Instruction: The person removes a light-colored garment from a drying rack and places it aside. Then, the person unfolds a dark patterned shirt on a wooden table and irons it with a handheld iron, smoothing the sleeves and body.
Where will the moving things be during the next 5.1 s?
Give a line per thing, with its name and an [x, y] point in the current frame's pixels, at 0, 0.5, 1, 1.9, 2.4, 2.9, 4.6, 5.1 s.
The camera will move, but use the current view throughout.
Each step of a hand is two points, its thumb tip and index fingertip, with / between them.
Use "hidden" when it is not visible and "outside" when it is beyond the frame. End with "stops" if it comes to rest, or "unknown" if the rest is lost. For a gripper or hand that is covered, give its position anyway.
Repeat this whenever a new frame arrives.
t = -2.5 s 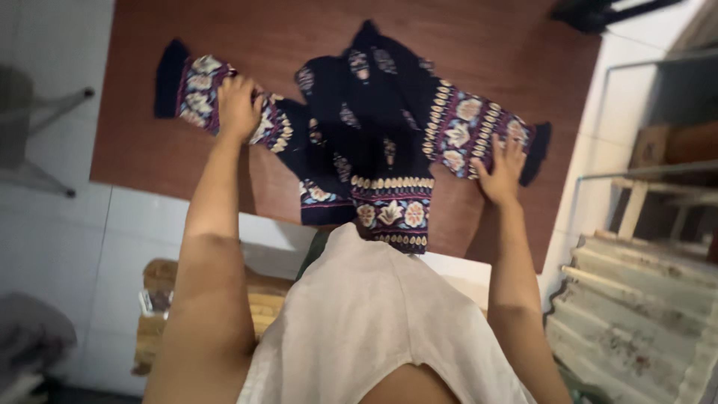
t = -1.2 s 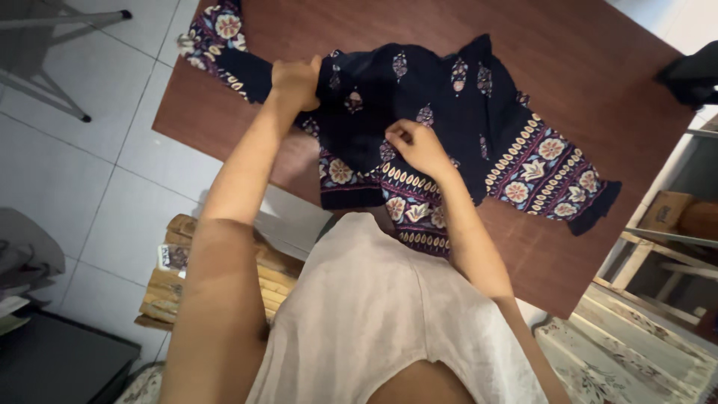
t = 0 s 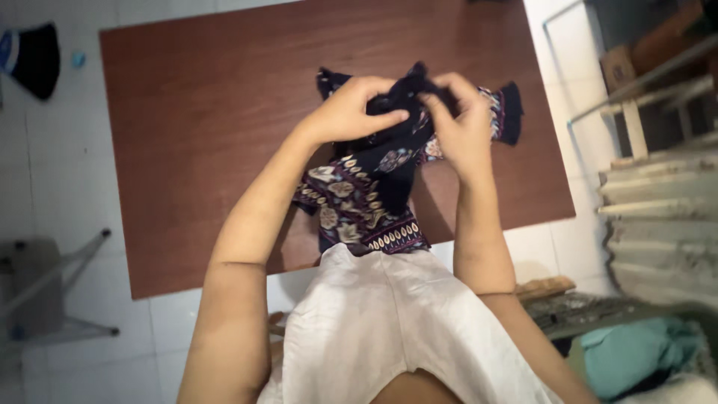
dark navy patterned shirt: [379, 163] [464, 90] [435, 53] [302, 163] [305, 161] [317, 161] [276, 168] [276, 168]
black handheld iron: outside outside outside outside hidden hidden hidden [440, 100]
left hand: [403, 121]/[406, 97] [366, 62]/[362, 48] outside [154, 136]/[134, 134] [282, 105]/[273, 90] [336, 62]/[328, 39] [340, 110]/[326, 89] [339, 112]/[324, 91]
right hand: [424, 95]/[423, 93] [629, 55]/[635, 39] outside [372, 25]/outside [479, 132]/[502, 128] [492, 127]/[501, 131] unknown

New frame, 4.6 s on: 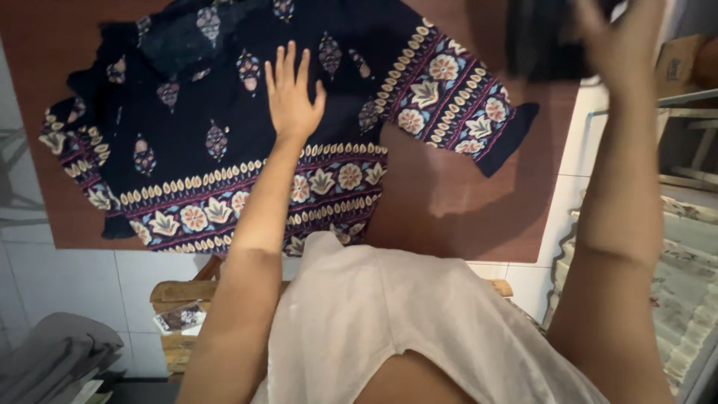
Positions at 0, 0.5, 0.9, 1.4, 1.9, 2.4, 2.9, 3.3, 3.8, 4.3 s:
black handheld iron: hidden [436, 128] [438, 117] [457, 87] [445, 90] [378, 82] [359, 32] [358, 7] [400, 68] [454, 120]
left hand: [319, 83]/[306, 48] [318, 83]/[303, 50] [313, 87]/[297, 50] [310, 87]/[289, 46] [307, 88]/[285, 48] [307, 86]/[283, 48] [310, 88]/[286, 50] [309, 89]/[285, 50] [311, 85]/[289, 48] [304, 90]/[282, 50]

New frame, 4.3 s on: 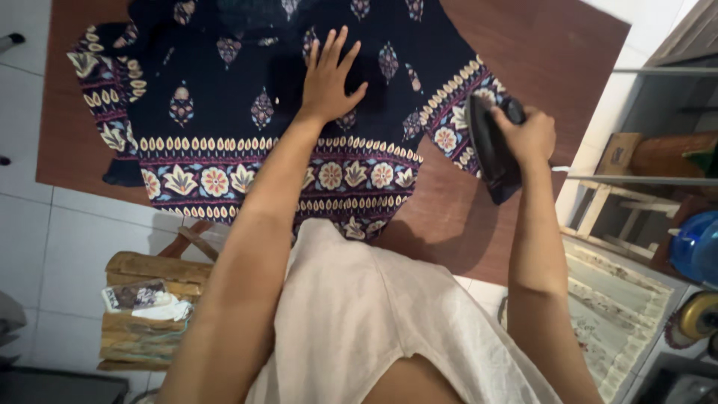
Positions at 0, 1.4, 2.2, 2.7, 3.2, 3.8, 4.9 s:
dark navy patterned shirt: [273, 99] [273, 99] [273, 99] [273, 99] [273, 99] [273, 99] [305, 97]
black handheld iron: [495, 144] [449, 78] [558, 100] [610, 57] [604, 62] [596, 73] [596, 73]
left hand: [363, 84]/[356, 42] [306, 79]/[300, 47] [304, 79]/[301, 47] [303, 77]/[302, 46] [301, 77]/[301, 45] [300, 76]/[297, 42] [225, 33]/outside
right hand: [492, 108]/[515, 112] [451, 40]/[478, 49] [580, 75]/[586, 80] [624, 64]/[652, 59] [610, 77]/[627, 77] [578, 112]/[598, 113] [398, 149]/[423, 139]

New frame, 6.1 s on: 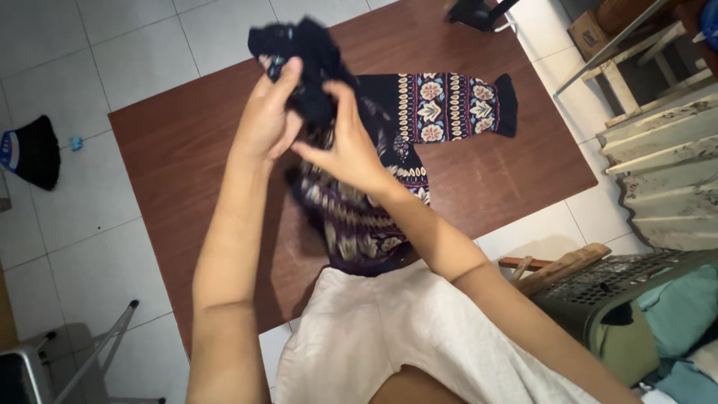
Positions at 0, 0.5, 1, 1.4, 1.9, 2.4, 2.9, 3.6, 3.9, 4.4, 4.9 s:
dark navy patterned shirt: [359, 140] [282, 39] [329, 104] [332, 114] [230, 89] [295, 168] [318, 178] [398, 181] [359, 131] [377, 55] [368, 117]
left hand: [294, 64]/[306, 57] [197, 14]/[215, 12] [206, 83]/[216, 80] [157, 94]/[184, 96] outside/[5, 111] [244, 192]/[256, 180] [340, 192]/[351, 186] [319, 166]/[327, 153] [294, 59]/[296, 67] [268, 67]/[279, 46] [333, 173]/[333, 173]
right hand: [297, 145]/[327, 84] [327, 47]/outside [375, 61]/[379, 48] [442, 104]/[449, 96] [405, 94]/[404, 69] [474, 77]/[472, 63] [525, 110]/[522, 93] [717, 137]/[706, 117] [570, 33]/[567, 35] [584, 33]/[607, 8] [499, 161]/[495, 144]

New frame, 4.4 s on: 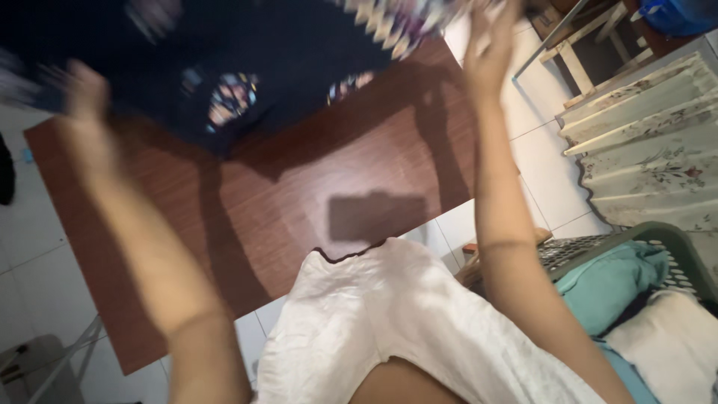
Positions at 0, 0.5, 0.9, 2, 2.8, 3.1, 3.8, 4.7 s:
dark navy patterned shirt: [236, 62] [285, 116] [293, 134] [284, 154] stops
black handheld iron: hidden hidden hidden outside [350, 125] [334, 169] [332, 170] [357, 146]
left hand: [116, 83]/[132, 58] [260, 174]/[265, 173] [286, 184]/[256, 175] [274, 197]/[254, 187] [269, 196]/[256, 188] [284, 203]/[261, 193] [277, 201]/[261, 191] [276, 203]/[262, 191]
right hand: [469, 23]/outside [423, 153]/[417, 136] [415, 121]/[412, 107] outside [331, 123]/[335, 109] [308, 188]/[314, 166] [298, 187]/[306, 165] [328, 154]/[342, 136]

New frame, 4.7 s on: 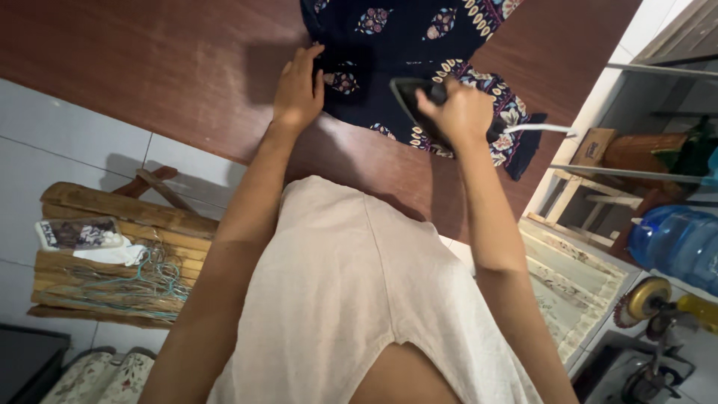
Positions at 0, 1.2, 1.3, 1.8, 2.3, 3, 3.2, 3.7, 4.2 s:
black handheld iron: [435, 110] [482, 115] [488, 106] [479, 106] [486, 108] [485, 128] [472, 137] [447, 130] [432, 120]
right hand: [418, 93]/[446, 93] [480, 81]/[507, 89] [487, 73]/[510, 83] [479, 70]/[502, 81] [489, 74]/[510, 87] [482, 103]/[497, 113] [460, 128]/[477, 127] [438, 117]/[454, 118] [422, 95]/[441, 105]

